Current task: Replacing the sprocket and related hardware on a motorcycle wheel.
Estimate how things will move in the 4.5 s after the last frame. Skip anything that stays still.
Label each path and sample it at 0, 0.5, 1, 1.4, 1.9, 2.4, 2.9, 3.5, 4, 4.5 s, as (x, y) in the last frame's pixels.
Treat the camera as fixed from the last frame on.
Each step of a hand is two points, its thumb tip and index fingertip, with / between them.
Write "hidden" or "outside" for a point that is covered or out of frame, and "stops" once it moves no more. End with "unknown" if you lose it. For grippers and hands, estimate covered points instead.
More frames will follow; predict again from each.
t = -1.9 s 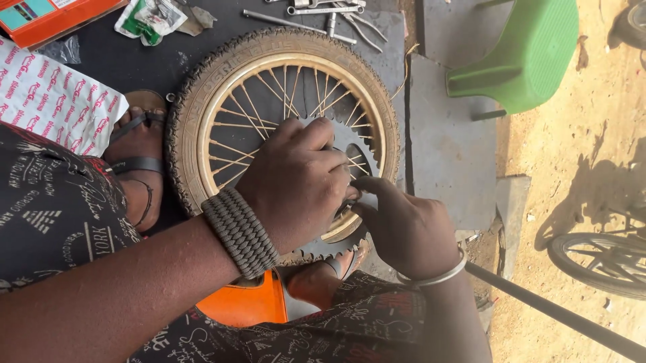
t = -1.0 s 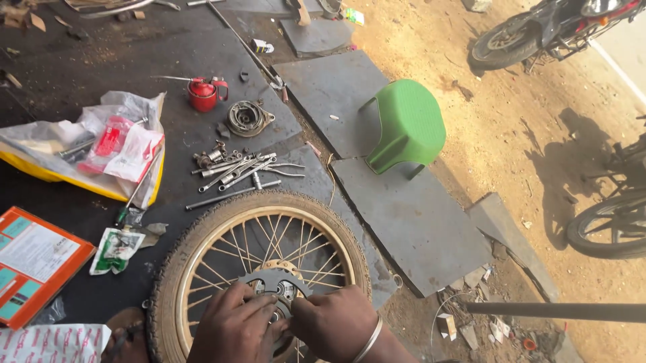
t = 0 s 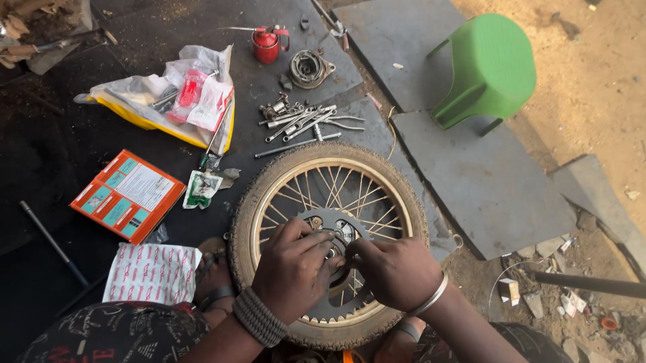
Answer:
steel sprocket with hub carrier and nuts: (331, 257) (334, 255) (333, 252) (334, 250) (335, 246) (344, 260) (339, 255) stops
left hand: (339, 262)/(331, 243) (340, 259)/(331, 242) (340, 258)/(333, 241) (335, 247)/(331, 232) (288, 230)/(319, 230) (309, 260)/(327, 253) (314, 253)/(334, 245) (306, 239)/(338, 237) (293, 229)/(324, 230) (292, 228)/(315, 229)
right hand: (356, 273)/(357, 251) (355, 273)/(351, 247) (352, 275)/(352, 247) (360, 258)/(362, 252) (364, 260)/(362, 248) (381, 268)/(371, 256) (339, 264)/(332, 248) (327, 277)/(334, 252) (322, 272)/(332, 247) (316, 267)/(335, 243)

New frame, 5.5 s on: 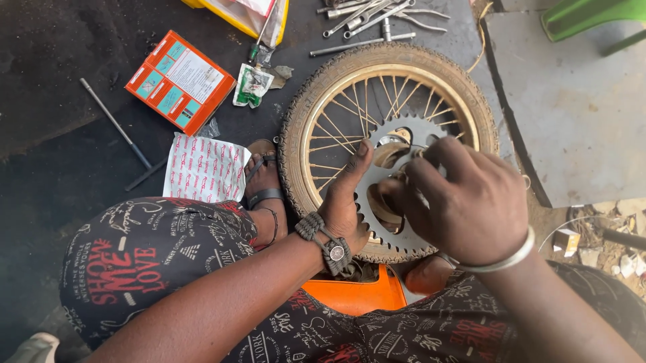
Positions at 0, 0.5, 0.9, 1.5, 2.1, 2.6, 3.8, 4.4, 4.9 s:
steel sprocket with hub carrier and nuts: (412, 184) (414, 181) (411, 183) (409, 184) (412, 187) (417, 191) (423, 197) (429, 199) (425, 194)
left hand: (359, 148)/(381, 153) (359, 146)/(388, 151) (362, 149)/(384, 151) (361, 149)/(379, 154) (361, 149)/(395, 155) (366, 151)/(402, 158) (374, 151)/(404, 158) (377, 152)/(407, 166) (371, 146)/(412, 157)
right hand: (389, 186)/(417, 178) (386, 184)/(416, 176) (389, 192)/(409, 175) (386, 190)/(404, 170) (384, 203)/(400, 167) (395, 198)/(413, 173) (401, 204)/(411, 176) (403, 205)/(416, 180) (406, 199)/(415, 175)

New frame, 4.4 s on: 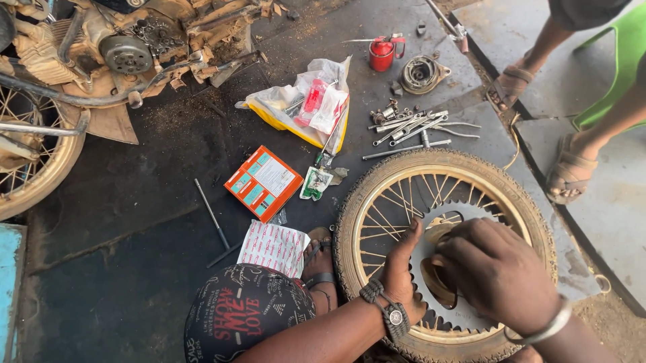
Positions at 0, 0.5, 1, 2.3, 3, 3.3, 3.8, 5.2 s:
steel sprocket with hub carrier and nuts: (460, 264) (456, 258) (451, 248) (439, 227) (438, 228) (441, 231) (441, 230) (444, 220)
left hand: (412, 223)/(441, 238) (407, 217)/(444, 229) (394, 209)/(422, 212) (378, 198)/(396, 192) (380, 200)/(405, 199) (385, 202)/(402, 200) (385, 200)/(406, 200) (392, 194)/(413, 194)
right hand: (436, 266)/(445, 246) (438, 261)/(444, 241) (485, 237)/(487, 223) (445, 261)/(456, 249) (444, 267)/(454, 250) (439, 265)/(461, 258) (435, 258)/(470, 264) (446, 248)/(471, 253)

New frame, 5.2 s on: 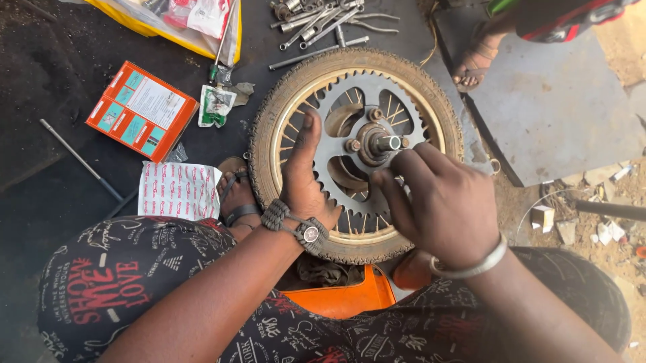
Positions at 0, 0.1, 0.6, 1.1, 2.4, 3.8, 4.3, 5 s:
steel sprocket with hub carrier and nuts: (370, 142) (373, 144) (384, 143) (391, 143) (351, 129) (377, 122) stops
left hand: (305, 119)/(335, 116) (308, 119)/(334, 115) (330, 122)/(361, 113) (343, 121)/(372, 112) (305, 134)/(326, 128) (329, 101)/(353, 99) (331, 101)/(360, 96) (331, 104)/(360, 99)
right hand: (374, 176)/(401, 175) (369, 180)/(402, 178) (380, 185)/(416, 186) (387, 176)/(420, 194) (363, 161)/(374, 159) (391, 162)/(412, 154) (378, 157)/(408, 168) (378, 147)/(403, 166)

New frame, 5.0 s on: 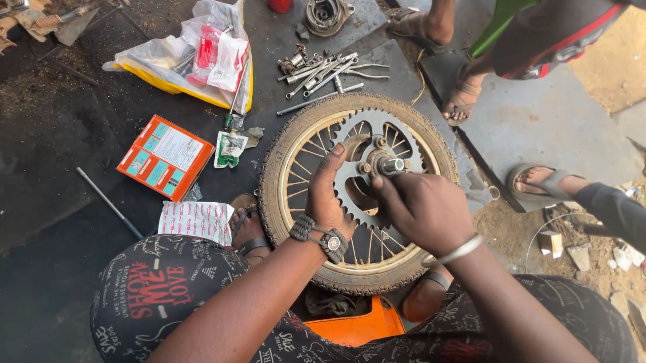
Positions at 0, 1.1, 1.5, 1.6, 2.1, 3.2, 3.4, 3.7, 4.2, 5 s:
steel sprocket with hub carrier and nuts: (378, 166) (372, 166) (370, 167) (371, 169) (370, 169) (365, 170) (365, 170) (366, 171) (367, 182) (362, 189)
left hand: (334, 150)/(359, 144) (328, 149)/(355, 144) (329, 150)/(354, 146) (329, 151)/(354, 147) (333, 156)/(354, 152) (329, 159)/(346, 156) (329, 160)/(343, 159) (328, 161)/(344, 159) (337, 171)/(353, 162) (334, 177)/(348, 166)
right hand: (377, 185)/(401, 201) (376, 187)/(397, 205) (369, 188)/(396, 209) (370, 190)/(397, 203) (370, 194)/(396, 206) (367, 196)/(392, 206) (365, 195)/(390, 209) (366, 194)/(390, 207) (397, 183)/(409, 180) (390, 183)/(399, 190)

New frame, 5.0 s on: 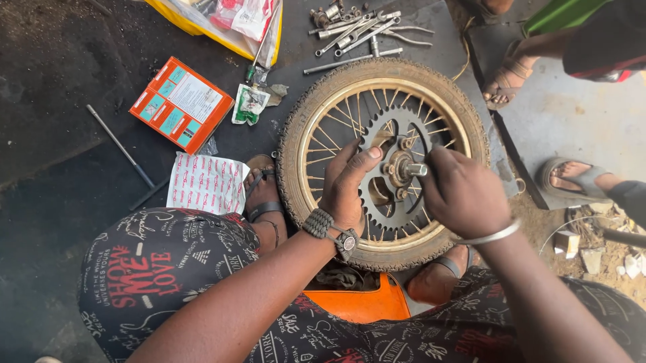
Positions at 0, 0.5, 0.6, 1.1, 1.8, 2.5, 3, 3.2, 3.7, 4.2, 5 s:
steel sprocket with hub carrier and nuts: (397, 168) (400, 167) (400, 173) (400, 171) (393, 169) (407, 163) (401, 187) (401, 185) (398, 172) stops
left hand: (371, 153)/(385, 141) (373, 151)/(387, 140) (377, 157)/(388, 141) (375, 154)/(390, 143) (370, 153)/(383, 145) (404, 159)/(396, 140) (383, 183)/(390, 175) (384, 174)/(384, 180) (377, 182)/(377, 170) (390, 177)/(386, 168) (384, 176)/(388, 169)
right hand: (428, 166)/(435, 174) (426, 163)/(432, 175) (423, 160)/(429, 184) (426, 162)/(439, 177) (422, 166)/(428, 172) (432, 147)/(432, 171) (411, 180)/(423, 195) (411, 180)/(422, 193) (402, 178)/(410, 177) (416, 187)/(419, 173) (416, 188)/(418, 181)

